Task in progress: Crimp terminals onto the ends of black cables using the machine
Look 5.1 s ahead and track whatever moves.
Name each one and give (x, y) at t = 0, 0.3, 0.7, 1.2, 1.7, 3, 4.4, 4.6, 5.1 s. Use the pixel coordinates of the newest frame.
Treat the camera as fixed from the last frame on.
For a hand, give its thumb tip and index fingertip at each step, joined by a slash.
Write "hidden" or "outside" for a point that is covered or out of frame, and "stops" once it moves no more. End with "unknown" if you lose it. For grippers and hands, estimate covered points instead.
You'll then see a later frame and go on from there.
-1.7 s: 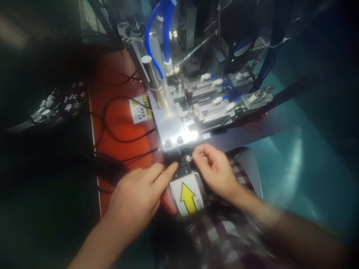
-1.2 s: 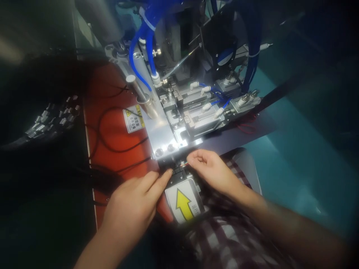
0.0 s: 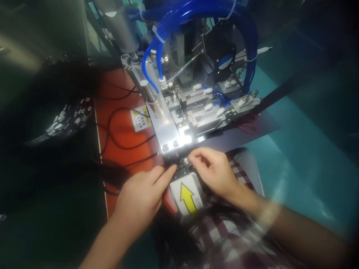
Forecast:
single black cable: (179, 165) (179, 164) (180, 164) (175, 166) (174, 168) stops
left hand: (158, 181)/(173, 168) (158, 180)/(173, 168) (158, 180)/(173, 167) (158, 179)/(168, 170) (152, 176)/(166, 171) (153, 177)/(165, 170) (143, 181)/(158, 174) stops

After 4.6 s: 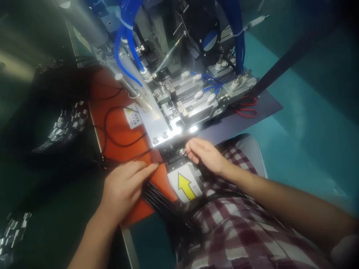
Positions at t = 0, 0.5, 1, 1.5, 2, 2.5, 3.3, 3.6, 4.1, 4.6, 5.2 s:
left hand: (140, 173)/(155, 167) (141, 174)/(155, 167) (141, 174)/(155, 166) (140, 174)/(155, 166) (140, 174)/(155, 166) (158, 186)/(159, 167) (161, 187)/(160, 166) (160, 186)/(157, 167) (160, 186)/(161, 167) stops
right hand: (188, 143)/(190, 154) (185, 147)/(189, 154) (185, 149)/(190, 156) (181, 154)/(186, 153) (184, 146)/(190, 153) (213, 155)/(217, 164) (216, 174)/(205, 170) (177, 179)/(174, 159) (172, 181)/(175, 160) (224, 183)/(217, 180) (222, 184)/(215, 179)

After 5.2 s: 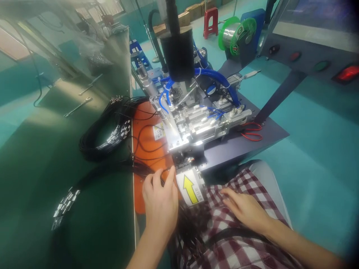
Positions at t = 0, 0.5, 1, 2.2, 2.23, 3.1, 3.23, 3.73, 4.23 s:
left hand: (168, 184)/(172, 169) (165, 181)/(165, 169) (164, 182)/(165, 170) (164, 186)/(165, 169) (164, 185)/(165, 169) (163, 181)/(166, 171) (162, 182)/(166, 171) (158, 170)/(164, 159) (157, 170)/(165, 158)
right hand: (226, 198)/(221, 195) (225, 198)/(219, 194) (228, 201)/(224, 200) (192, 157)/(197, 164) (193, 157)/(197, 164) (233, 202)/(236, 208) (232, 202)/(234, 208) (226, 209)/(230, 214) (225, 211)/(231, 215)

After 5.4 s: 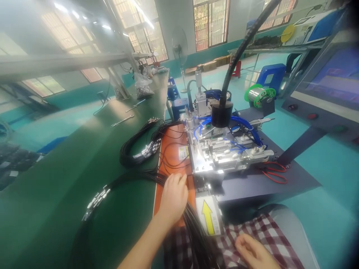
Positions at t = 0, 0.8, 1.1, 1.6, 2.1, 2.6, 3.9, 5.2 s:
bundle of black cables: (153, 177) (153, 177) (153, 177) (157, 177) (156, 180) (151, 178) (163, 179) (163, 179)
single black cable: hidden hidden hidden hidden hidden hidden (207, 215) (211, 207)
left hand: (183, 185)/(188, 177) (185, 208)/(191, 206) (183, 208)/(191, 206) (179, 215)/(186, 213) (180, 201)/(176, 208) (174, 190)/(174, 198) (206, 223)/(206, 229) (217, 210)/(213, 217)

